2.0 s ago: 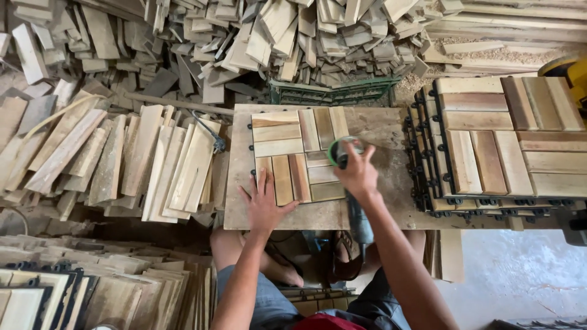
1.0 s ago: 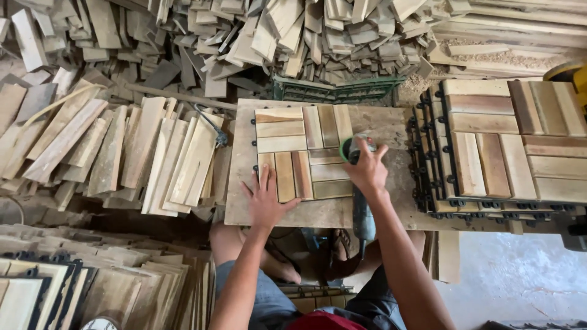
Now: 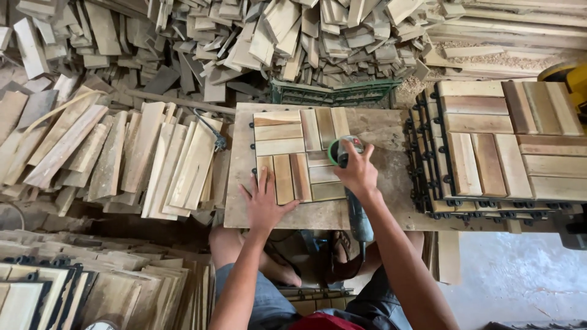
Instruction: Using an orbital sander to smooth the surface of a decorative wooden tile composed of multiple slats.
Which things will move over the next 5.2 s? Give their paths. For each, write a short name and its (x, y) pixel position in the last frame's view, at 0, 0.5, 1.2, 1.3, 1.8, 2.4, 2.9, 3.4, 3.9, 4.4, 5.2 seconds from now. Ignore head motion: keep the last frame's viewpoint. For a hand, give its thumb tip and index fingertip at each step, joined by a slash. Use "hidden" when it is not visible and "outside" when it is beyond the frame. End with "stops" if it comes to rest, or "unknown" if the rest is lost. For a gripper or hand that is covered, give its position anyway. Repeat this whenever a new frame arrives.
blue-grey power sander with green pad: (353, 194) (357, 193) (338, 194) (343, 193) (362, 188) (342, 193) (353, 195) (356, 199) (341, 199) (365, 196) (339, 199)
right hand: (338, 171)/(343, 144) (346, 169)/(353, 144) (323, 168)/(327, 143) (328, 167)/(332, 141) (346, 161)/(357, 139) (326, 167)/(330, 141) (340, 170)/(347, 144) (340, 176)/(346, 149) (325, 174)/(328, 148) (351, 171)/(359, 145) (323, 175)/(325, 149)

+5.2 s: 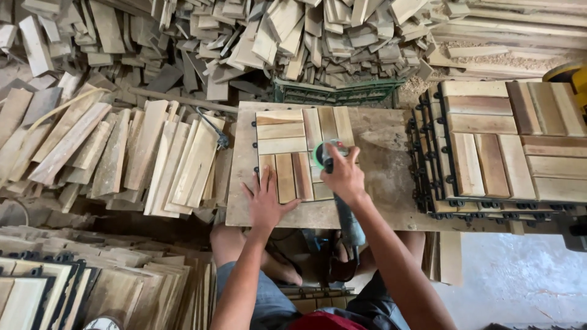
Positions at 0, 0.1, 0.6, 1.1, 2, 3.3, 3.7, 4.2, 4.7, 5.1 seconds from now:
blue-grey power sander with green pad: (340, 199) (349, 198) (370, 195) (344, 204) (365, 200) (335, 198) (344, 196) (357, 196) (366, 196) (338, 206)
right hand: (325, 174)/(327, 148) (334, 173)/(339, 147) (358, 171)/(366, 145) (329, 179)/(333, 151) (350, 173)/(361, 148) (320, 174)/(322, 147) (329, 171)/(333, 145) (342, 173)/(347, 146) (354, 170)/(364, 145) (323, 178)/(326, 151)

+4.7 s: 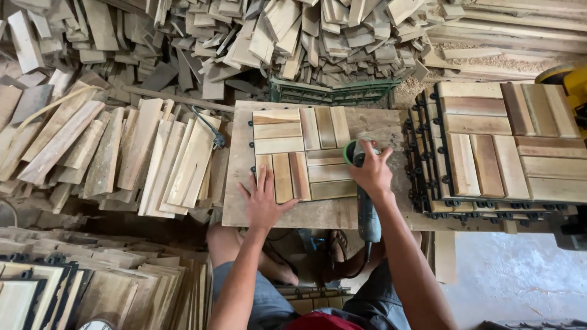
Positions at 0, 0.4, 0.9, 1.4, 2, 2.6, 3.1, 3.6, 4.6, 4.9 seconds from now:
blue-grey power sander with green pad: (363, 194) (335, 205) (356, 204) (343, 211) (366, 211) (341, 213) (360, 212) (340, 215) (342, 216) (366, 214)
right hand: (351, 169)/(361, 144) (320, 177)/(323, 150) (340, 180)/(346, 153) (328, 186)/(331, 157) (353, 186)/(359, 158) (324, 188)/(327, 162) (348, 187)/(355, 160) (324, 191)/(327, 163) (325, 191)/(328, 164) (351, 189)/(359, 163)

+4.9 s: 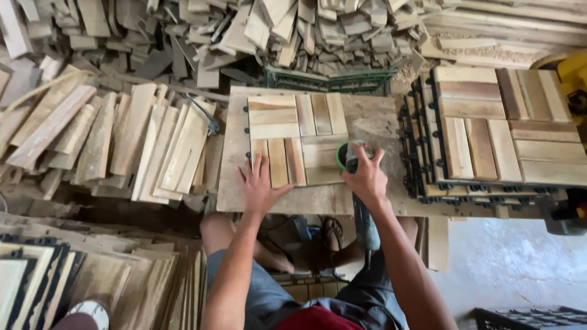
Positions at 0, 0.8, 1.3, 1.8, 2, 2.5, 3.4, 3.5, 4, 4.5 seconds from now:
blue-grey power sander with green pad: (360, 200) (327, 205) (360, 205) (331, 219) (340, 216) (340, 213) (358, 212) (351, 212) (342, 221) (361, 223)
right hand: (345, 175)/(353, 149) (312, 182)/(313, 153) (350, 180)/(357, 154) (312, 193)/(315, 165) (322, 191)/(326, 162) (324, 188)/(326, 160) (343, 185)/(351, 159) (335, 187)/(342, 161) (324, 197)/(327, 171) (348, 197)/(355, 170)

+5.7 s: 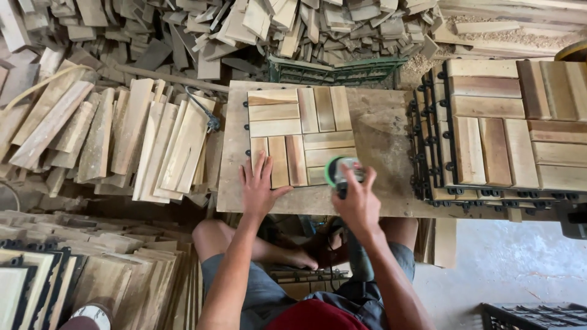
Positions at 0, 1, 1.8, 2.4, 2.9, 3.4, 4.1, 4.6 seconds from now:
blue-grey power sander with green pad: (351, 225) (368, 221) (360, 223) (337, 223) (363, 222) (333, 220) (371, 215) (333, 218)
right hand: (335, 196)/(343, 168) (356, 193)/(365, 164) (347, 195)/(353, 167) (320, 198)/(322, 168) (351, 194)/(360, 165) (313, 198)/(316, 166) (359, 187)/(370, 159) (315, 194)/(316, 164)

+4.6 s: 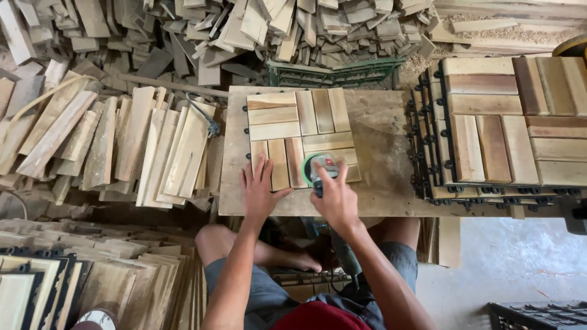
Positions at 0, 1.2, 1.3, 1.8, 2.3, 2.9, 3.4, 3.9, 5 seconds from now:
blue-grey power sander with green pad: (333, 220) (349, 210) (358, 207) (336, 205) (366, 198) (337, 199) (359, 190) (330, 188) (322, 185)
right hand: (314, 196)/(315, 166) (331, 182)/(333, 154) (344, 181)/(350, 153) (318, 180)/(320, 151) (352, 172)/(362, 143) (321, 175)/(323, 146) (348, 163)/(358, 135) (315, 163)/(315, 134) (307, 161)/(307, 133)

